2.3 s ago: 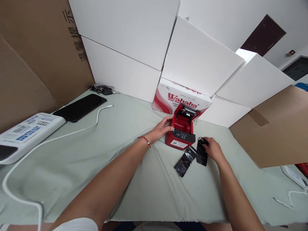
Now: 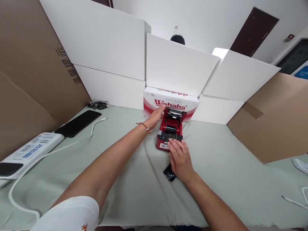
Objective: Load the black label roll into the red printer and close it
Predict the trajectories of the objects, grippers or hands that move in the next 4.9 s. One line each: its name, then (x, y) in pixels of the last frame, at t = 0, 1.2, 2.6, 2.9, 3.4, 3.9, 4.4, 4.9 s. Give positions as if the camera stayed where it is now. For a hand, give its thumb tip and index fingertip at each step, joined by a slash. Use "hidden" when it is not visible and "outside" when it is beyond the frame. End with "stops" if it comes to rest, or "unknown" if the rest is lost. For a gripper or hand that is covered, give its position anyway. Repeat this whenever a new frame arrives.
black label roll with longer tail: (170, 131) hidden (175, 127) (200, 141) (200, 161) stops
black label roll with shorter tail: (170, 172) (170, 172) (170, 172) (170, 172) (171, 161) (164, 128) (168, 130) (162, 129)
left hand: (165, 105)/(170, 106) (161, 133)/(162, 116) (161, 133)/(163, 120) stops
right hand: (173, 154)/(167, 142) (174, 153)/(168, 142) (175, 130)/(173, 126) (197, 140)/(198, 139) (182, 159)/(181, 156) (174, 128)/(172, 125) (173, 128)/(170, 126) (171, 150)/(165, 139)

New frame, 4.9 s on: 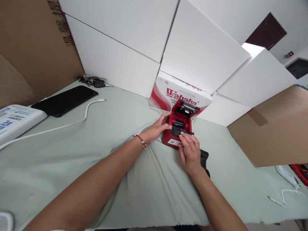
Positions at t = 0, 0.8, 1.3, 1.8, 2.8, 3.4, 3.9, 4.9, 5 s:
red printer with black lid: (179, 127) (188, 128) (183, 126) (181, 127) (178, 127) stops
black label roll with longer tail: (205, 159) (205, 159) (205, 159) (205, 159) (205, 159) (205, 159) (205, 159) (207, 144) (195, 135)
black label roll with shorter tail: (179, 125) (180, 132) (179, 133) (178, 133) (178, 127) (182, 123) (185, 155) (173, 164) (173, 164)
left hand: (171, 128)/(173, 115) (172, 109)/(177, 118) (171, 125)/(177, 120) (170, 128)/(171, 110) (168, 119)/(169, 116) (163, 126)/(164, 125) (162, 129)/(163, 128) stops
right hand: (180, 147)/(178, 136) (182, 147)/(180, 135) (182, 147)/(180, 136) (182, 147)/(179, 136) (192, 127)/(188, 127) (185, 126)/(183, 123) (192, 148)/(190, 149) (209, 141)/(203, 138) (197, 130)/(191, 127)

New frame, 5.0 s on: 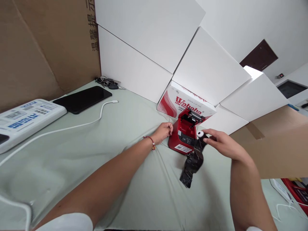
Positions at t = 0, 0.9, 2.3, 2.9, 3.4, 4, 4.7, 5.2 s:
red printer with black lid: (184, 133) (184, 133) (184, 133) (184, 133) (184, 133) (184, 133) (189, 133) (192, 136)
black label roll with longer tail: (201, 141) (186, 130) (189, 130) (186, 129) (185, 131) (186, 132) (190, 132) (189, 139)
left hand: (170, 133)/(171, 132) (169, 133)/(171, 132) (169, 134)/(172, 131) (170, 133)/(172, 131) (170, 134)/(172, 131) (170, 133)/(171, 132) (186, 104)/(188, 105) (186, 123)/(185, 131)
right hand: (204, 137)/(197, 134) (185, 129)/(184, 126) (189, 130)/(188, 125) (186, 130)/(180, 126) (184, 132)/(187, 124) (195, 141)/(190, 138) (191, 150)/(191, 143) (193, 150)/(193, 143)

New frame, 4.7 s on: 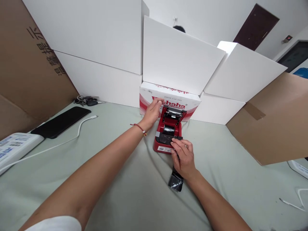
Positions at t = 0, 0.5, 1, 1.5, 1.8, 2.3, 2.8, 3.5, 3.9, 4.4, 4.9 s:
black label roll with longer tail: (169, 131) (168, 139) (167, 140) (166, 140) (165, 132) (168, 131) (171, 141) (155, 180) stops
black label roll with shorter tail: (177, 179) (177, 179) (177, 179) (177, 179) (177, 179) (177, 179) (177, 179) (179, 163) (180, 155) (167, 132) (169, 132)
left hand: (160, 102)/(165, 102) (158, 123)/(164, 131) (161, 128)/(163, 133) (161, 134)/(155, 113) (160, 134)/(158, 115) (160, 134)/(162, 119) stops
right hand: (173, 150)/(169, 143) (175, 149)/(171, 142) (174, 150)/(170, 144) (174, 150)/(170, 144) (175, 150)/(171, 145) (173, 132)/(169, 128) (188, 137)/(188, 132) (182, 153)/(184, 151) (189, 154)/(188, 146) (174, 130)/(173, 126) (169, 127)/(168, 122)

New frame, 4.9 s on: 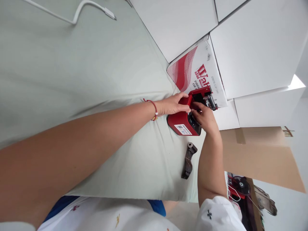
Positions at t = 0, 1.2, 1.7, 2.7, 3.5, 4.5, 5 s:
red printer with black lid: (186, 116) (192, 116) (195, 115) (192, 115) stops
black label roll with shorter tail: (194, 116) (200, 117) (196, 122) (192, 122) (191, 114) (230, 132) (188, 147)
left hand: (191, 111)/(191, 100) (206, 89)/(202, 98) (203, 104)/(196, 111) (189, 113)/(191, 90) (186, 113)/(192, 98) stops
right hand: (192, 110)/(190, 104) (187, 135)/(194, 125) (186, 135)/(195, 125) (187, 136)/(194, 126) (204, 125)/(200, 123) (225, 134)/(219, 131) (195, 147)/(193, 143)

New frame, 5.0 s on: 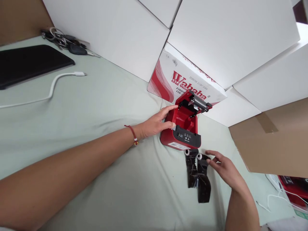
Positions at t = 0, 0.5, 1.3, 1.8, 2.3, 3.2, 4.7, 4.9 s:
black label roll with longer tail: (203, 164) (226, 153) (186, 126) (185, 123) (190, 124) (188, 135) (185, 126) (186, 118)
left hand: (175, 125)/(179, 106) (175, 125)/(179, 106) (175, 125)/(179, 106) (174, 125)/(179, 106) (193, 90)/(194, 90) (180, 125)/(186, 122) (176, 125)/(181, 107) (176, 125)/(181, 107)
right hand: (205, 157)/(203, 151) (227, 158)/(219, 147) (186, 120)/(182, 113) (188, 151)/(189, 142) (190, 150)/(191, 141) (190, 150)/(191, 141) (183, 123)/(182, 118) (185, 120)/(185, 114)

